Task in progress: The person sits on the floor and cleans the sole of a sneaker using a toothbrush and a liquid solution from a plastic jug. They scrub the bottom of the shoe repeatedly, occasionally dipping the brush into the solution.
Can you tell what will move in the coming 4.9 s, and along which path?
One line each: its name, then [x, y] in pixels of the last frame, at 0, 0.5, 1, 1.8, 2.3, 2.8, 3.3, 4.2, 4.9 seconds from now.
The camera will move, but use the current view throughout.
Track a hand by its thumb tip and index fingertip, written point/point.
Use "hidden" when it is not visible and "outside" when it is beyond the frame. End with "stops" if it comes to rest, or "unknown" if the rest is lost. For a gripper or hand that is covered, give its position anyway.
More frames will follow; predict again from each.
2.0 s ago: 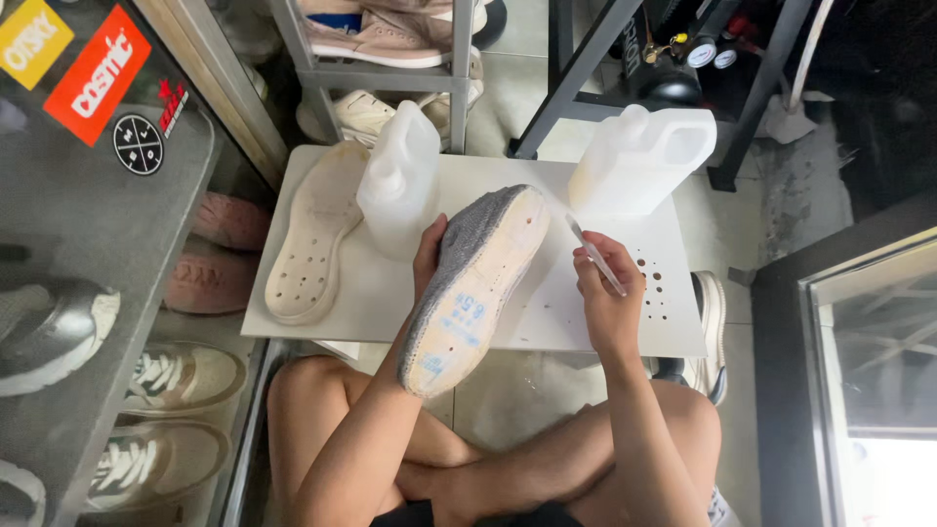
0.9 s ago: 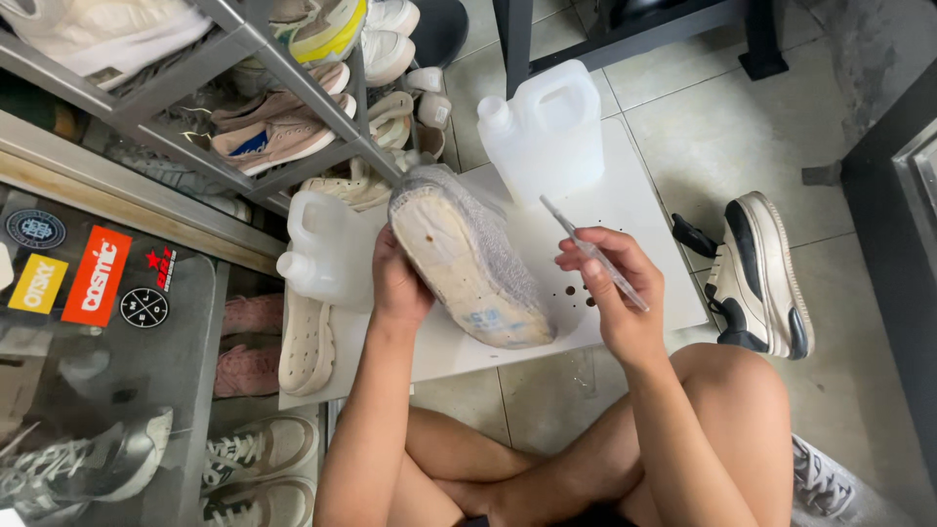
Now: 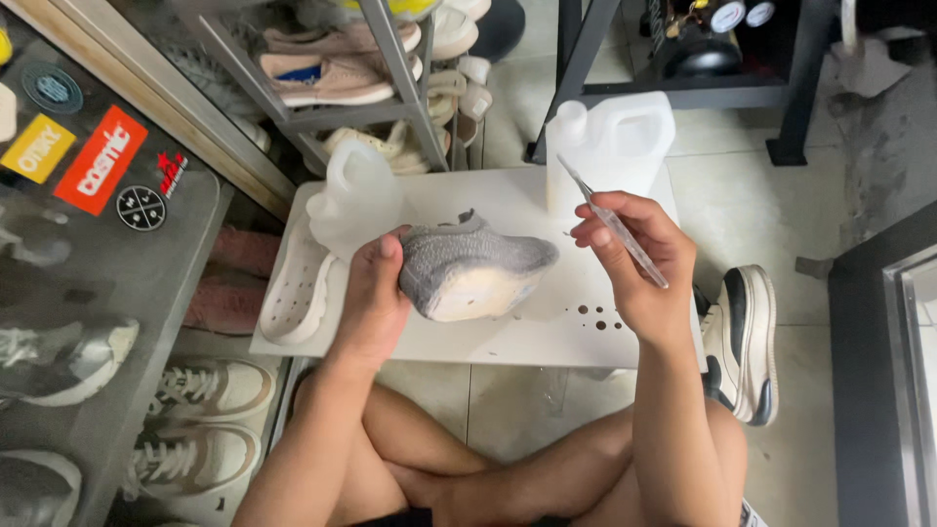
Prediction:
gray knit sneaker with exposed beige underside: [471, 272] [457, 316] [466, 315] [436, 248] [434, 247] [444, 248] [439, 244] [429, 264] [444, 251]
small clear-handled brush: [612, 221] [584, 251] [553, 255] [519, 208] [534, 214] [527, 219] [497, 265] [552, 269] [589, 257]
left hand: [397, 236]/[429, 264] [395, 363]/[411, 332] [419, 331]/[449, 322] [402, 269]/[428, 264] [400, 272]/[425, 265] [403, 275]/[431, 265] [401, 268]/[430, 260] [398, 278]/[410, 302] [403, 267]/[428, 273]
right hand: [597, 238]/[599, 210] [571, 268]/[571, 243] [544, 265]/[537, 246] [511, 223]/[511, 205] [532, 224]/[524, 217] [530, 233]/[530, 212] [488, 262]/[495, 238] [553, 278]/[549, 264] [580, 267]/[575, 257]

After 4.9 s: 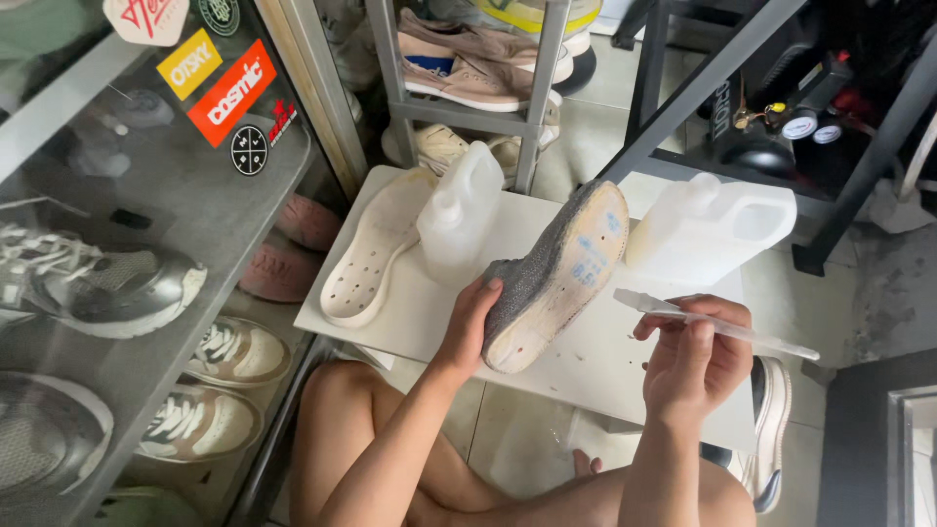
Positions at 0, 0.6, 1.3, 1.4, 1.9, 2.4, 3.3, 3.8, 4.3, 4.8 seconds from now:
small clear-handled brush: [714, 324] [676, 331] [640, 325] [653, 318] [594, 342] [666, 319] [574, 372] [578, 362] [627, 324] [596, 337]
right hand: [708, 331]/[693, 319] [643, 337]/[632, 329] [614, 320]/[607, 312] [632, 316]/[629, 306] [579, 349]/[569, 342] [656, 317]/[650, 303] [551, 385]/[548, 376] [549, 373]/[549, 362] [609, 319]/[611, 319] [579, 352]/[579, 335]

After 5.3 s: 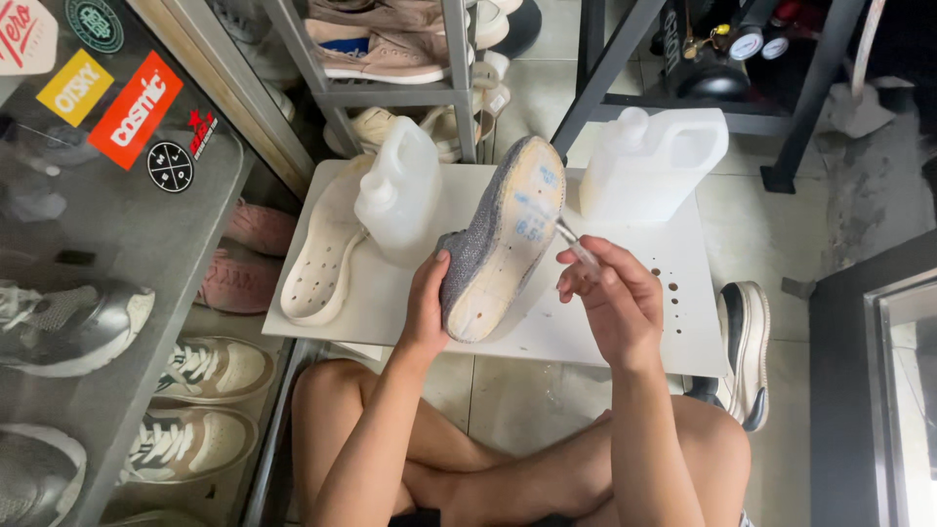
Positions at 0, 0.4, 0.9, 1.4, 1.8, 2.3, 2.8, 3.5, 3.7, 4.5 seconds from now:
gray knit sneaker with exposed beige underside: [504, 239] [505, 235] [507, 234] [506, 235] [507, 239] [488, 240] [516, 237] [523, 235] [504, 269] [493, 273]
small clear-handled brush: [572, 243] [618, 220] [619, 239] [617, 249] [605, 246] [591, 224] [594, 247] [582, 290] [597, 320] [511, 250]
left hand: [452, 252]/[468, 257] [453, 249]/[469, 254] [451, 246]/[468, 254] [452, 247]/[465, 259] [453, 246]/[465, 262] [432, 267]/[451, 253] [477, 266]/[472, 267] [460, 252]/[478, 230] [450, 267]/[479, 270] [447, 271]/[474, 268]
right hand: [613, 282]/[585, 250] [613, 269]/[611, 262] [581, 288]/[608, 268] [595, 269]/[603, 272] [631, 302]/[584, 251] [563, 269]/[562, 256] [583, 281]/[567, 264] [534, 396]/[585, 268] [585, 337]/[574, 311] [500, 252]/[500, 247]

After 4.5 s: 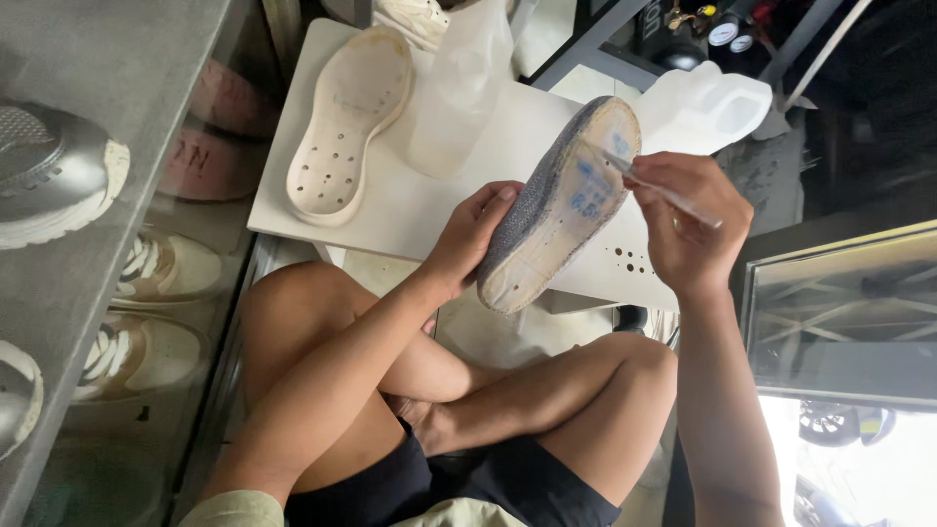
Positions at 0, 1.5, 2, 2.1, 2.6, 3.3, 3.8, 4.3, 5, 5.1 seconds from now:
gray knit sneaker with exposed beige underside: [558, 205] [583, 245] [588, 259] [589, 261] [583, 286] [580, 284] [577, 283] stops
small clear-handled brush: [653, 186] [705, 267] [650, 289] [651, 293] [773, 227] [795, 224] [838, 247] [822, 230] [832, 226] [838, 238]
left hand: [514, 194]/[528, 195] [532, 234]/[545, 235] [536, 241]/[549, 239] [536, 245]/[552, 234] [536, 260]/[551, 261] [537, 259]/[550, 260] [532, 257]/[543, 259] stops
right hand: [642, 186]/[637, 180] [692, 273]/[697, 269] [631, 302]/[627, 304] [639, 296]/[630, 314] [804, 225]/[782, 215] [823, 218]/[809, 204] [869, 251]/[854, 232] [848, 230]/[832, 225] [854, 229]/[837, 226] [866, 238]/[851, 235]

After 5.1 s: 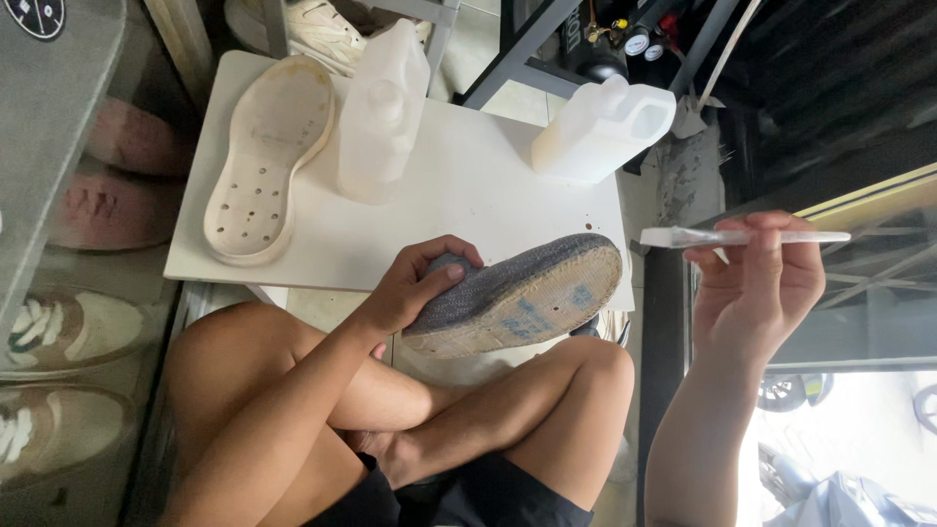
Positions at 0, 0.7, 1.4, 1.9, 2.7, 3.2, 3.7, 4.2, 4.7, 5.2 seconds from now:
gray knit sneaker with exposed beige underside: [514, 299] [507, 263] [487, 225] [495, 232] [494, 249] [494, 251] [484, 234] [482, 232] [490, 249] [491, 245]
small clear-handled brush: [744, 237] [705, 241] [488, 371] [547, 321] [613, 289] [569, 296] [502, 402] [570, 246] [624, 240] [496, 368]
left hand: [467, 279]/[481, 276] [457, 253]/[471, 256] [438, 227]/[453, 223] [443, 231]/[459, 228] [441, 245]/[457, 251] [441, 245]/[457, 248] [432, 234]/[450, 234] [432, 230]/[454, 230] [441, 237]/[461, 244] [438, 242]/[454, 240]
right hand: [766, 235]/[754, 233] [714, 250]/[709, 246] [489, 393]/[481, 381] [540, 311]/[538, 324] [594, 291]/[600, 300] [564, 312]/[564, 299] [494, 412]/[473, 396] [570, 267]/[562, 248] [611, 240]/[598, 234] [519, 440]/[510, 399]

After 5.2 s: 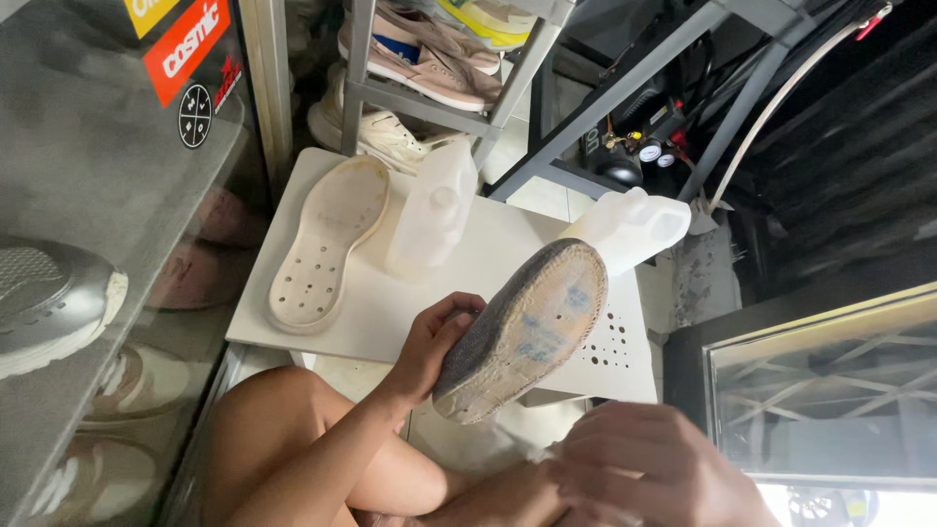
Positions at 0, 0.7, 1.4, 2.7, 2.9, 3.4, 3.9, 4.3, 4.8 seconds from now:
gray knit sneaker with exposed beige underside: [523, 331] [526, 318] [473, 278] [517, 275] [515, 279] [510, 306] [510, 309] [507, 314] [510, 302]
small clear-handled brush: [534, 452] [644, 288] [593, 297] [646, 262] [622, 250] [461, 219] [437, 244] [442, 253] [519, 243]
left hand: [475, 325]/[488, 323] [480, 314]/[495, 310] [451, 276]/[466, 268] [474, 277]/[492, 278] [470, 283]/[489, 285] [476, 276]/[497, 281] [473, 275]/[495, 272] stops
right hand: outside/[546, 484] [623, 327]/[624, 320] [586, 326]/[582, 320] [631, 284]/[639, 268] [624, 245]/[610, 248] [466, 226]/[431, 201] [435, 213]/[451, 219] [436, 222]/[457, 221] [510, 223]/[525, 226]

